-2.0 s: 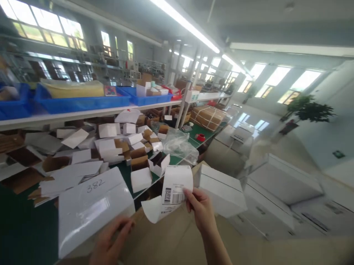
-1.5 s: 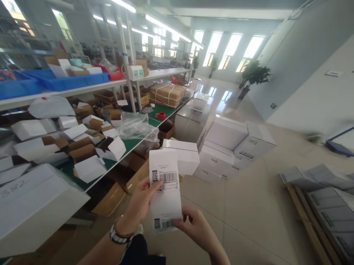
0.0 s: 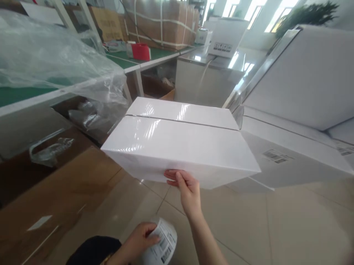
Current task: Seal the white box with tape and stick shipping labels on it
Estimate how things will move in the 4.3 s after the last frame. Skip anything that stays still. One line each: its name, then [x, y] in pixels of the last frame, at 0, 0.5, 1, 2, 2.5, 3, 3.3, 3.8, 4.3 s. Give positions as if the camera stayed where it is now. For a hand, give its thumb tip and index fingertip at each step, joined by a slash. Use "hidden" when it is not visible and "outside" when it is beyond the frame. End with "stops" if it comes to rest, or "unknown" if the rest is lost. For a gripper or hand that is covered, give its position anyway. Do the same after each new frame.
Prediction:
label strip with backing paper: [161, 243] [157, 225] [155, 228] [156, 224] [162, 252] [170, 253] [172, 248] [171, 218] [171, 215]
barcode shipping label: hidden hidden hidden hidden [164, 228] [171, 224] [172, 223] [172, 196] [173, 189]
left hand: [164, 240]/[160, 243] [156, 225]/[157, 225] [152, 228]/[155, 226] [151, 228]/[156, 220] [156, 232]/[161, 219] [157, 216]/[152, 214] [166, 212]/[161, 215] [166, 192]/[165, 191] [167, 186]/[167, 185]
right hand: [177, 172]/[169, 173] [170, 174]/[163, 170] [167, 175]/[161, 170] [181, 204]/[176, 193] [181, 229]/[174, 213] [186, 220]/[182, 214] [184, 215]/[181, 208] [178, 191]/[177, 190] [183, 185]/[180, 183]

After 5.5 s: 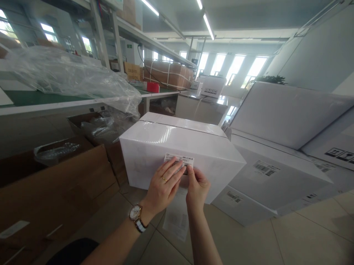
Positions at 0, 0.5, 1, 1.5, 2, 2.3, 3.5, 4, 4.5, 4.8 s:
white taped cardboard box: [180, 152] [180, 152] [180, 152] [180, 152] [180, 152] [180, 152] [172, 154] [172, 156] [161, 156] [161, 156]
label strip with backing paper: [176, 217] [177, 219] [175, 210] [170, 223] [170, 228] [171, 236] [204, 213] [208, 185] [224, 254] [172, 246]
barcode shipping label: [179, 168] [176, 167] [180, 170] [180, 170] [176, 167] [176, 168] [177, 166] [194, 160] hidden hidden
barcode shipping label: hidden hidden hidden hidden hidden hidden hidden hidden [216, 234] [173, 240]
left hand: [178, 179]/[188, 168] [188, 180]/[198, 168] [168, 176]/[176, 162] [175, 176]/[184, 165] [175, 192]/[186, 185] [168, 202]/[179, 194] [149, 110]/[149, 110] unknown
right hand: [188, 166]/[184, 168] [188, 167]/[185, 167] [178, 183]/[178, 177] [174, 206]/[173, 205] [173, 222]/[173, 225] [177, 238]/[176, 238] [210, 197]/[209, 202] [210, 174]/[207, 176] [213, 219]/[205, 215] [184, 226]/[175, 218]

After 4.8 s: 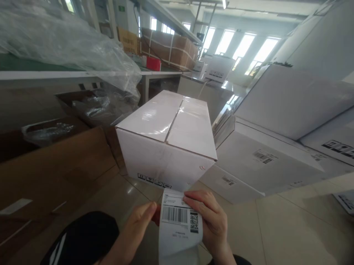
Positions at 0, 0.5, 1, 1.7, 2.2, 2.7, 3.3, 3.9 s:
label strip with backing paper: [180, 225] [157, 216] [143, 197] [131, 177] [129, 176] [128, 178] [130, 180] [132, 182]
barcode shipping label: [180, 219] [157, 215] [148, 189] [136, 168] [136, 165] [135, 154] [137, 152] [137, 151]
left hand: [156, 202]/[166, 219] [152, 200]/[156, 198] [148, 174]/[139, 183] [131, 155]/[129, 159] [128, 151]/[125, 160] [121, 162]/[122, 152] [129, 163]/[135, 151] [135, 163]/[143, 150]
right hand: [191, 207]/[183, 201] [168, 202]/[166, 188] [158, 181]/[159, 180] [145, 162]/[146, 165] [142, 160]/[144, 160] [139, 156]/[145, 154] [140, 154]/[145, 154] [141, 155]/[143, 157]

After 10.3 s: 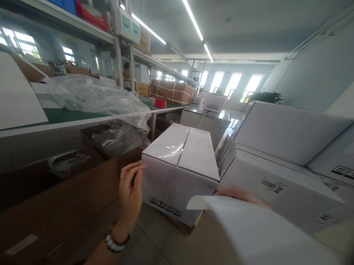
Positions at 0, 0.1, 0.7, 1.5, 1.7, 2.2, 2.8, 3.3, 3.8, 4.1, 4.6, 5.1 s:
label strip with backing paper: [249, 232] [225, 232] [149, 231] [145, 240] [148, 235] [141, 231] [133, 248] [140, 249] [139, 229] [145, 227] [134, 238] [115, 263]
barcode shipping label: hidden hidden [152, 225] [156, 230] [153, 231] [146, 226] [145, 231] [148, 237] [155, 222] [164, 223] [185, 217] [152, 234]
left hand: [142, 170]/[147, 169] [138, 179]/[144, 191] [146, 232]/[151, 231] [130, 248]/[136, 245] [138, 241]/[143, 240] [143, 231]/[140, 231] [149, 227]/[144, 233] [151, 234]/[145, 234] [145, 225]/[139, 227] [140, 220]/[136, 221] [122, 220]/[126, 216] [153, 215]/[146, 228]

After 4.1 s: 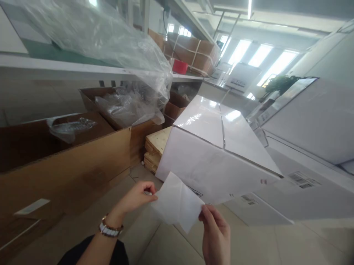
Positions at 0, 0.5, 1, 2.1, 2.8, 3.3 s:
label strip with backing paper: [165, 206] [149, 211] [140, 248] [140, 248] hidden hidden
barcode shipping label: [186, 205] [216, 205] [178, 218] [180, 196] [183, 158] [182, 154]
left hand: [157, 198]/[152, 197] [135, 193]/[139, 190] [178, 198]/[167, 208] [164, 190]/[161, 198] [165, 152]/[164, 158] [164, 148]/[163, 155]
right hand: [204, 206]/[201, 209] [242, 217]/[240, 220] [175, 241]/[168, 245] [194, 207]/[193, 210] [195, 166]/[195, 170] [194, 161]/[193, 166]

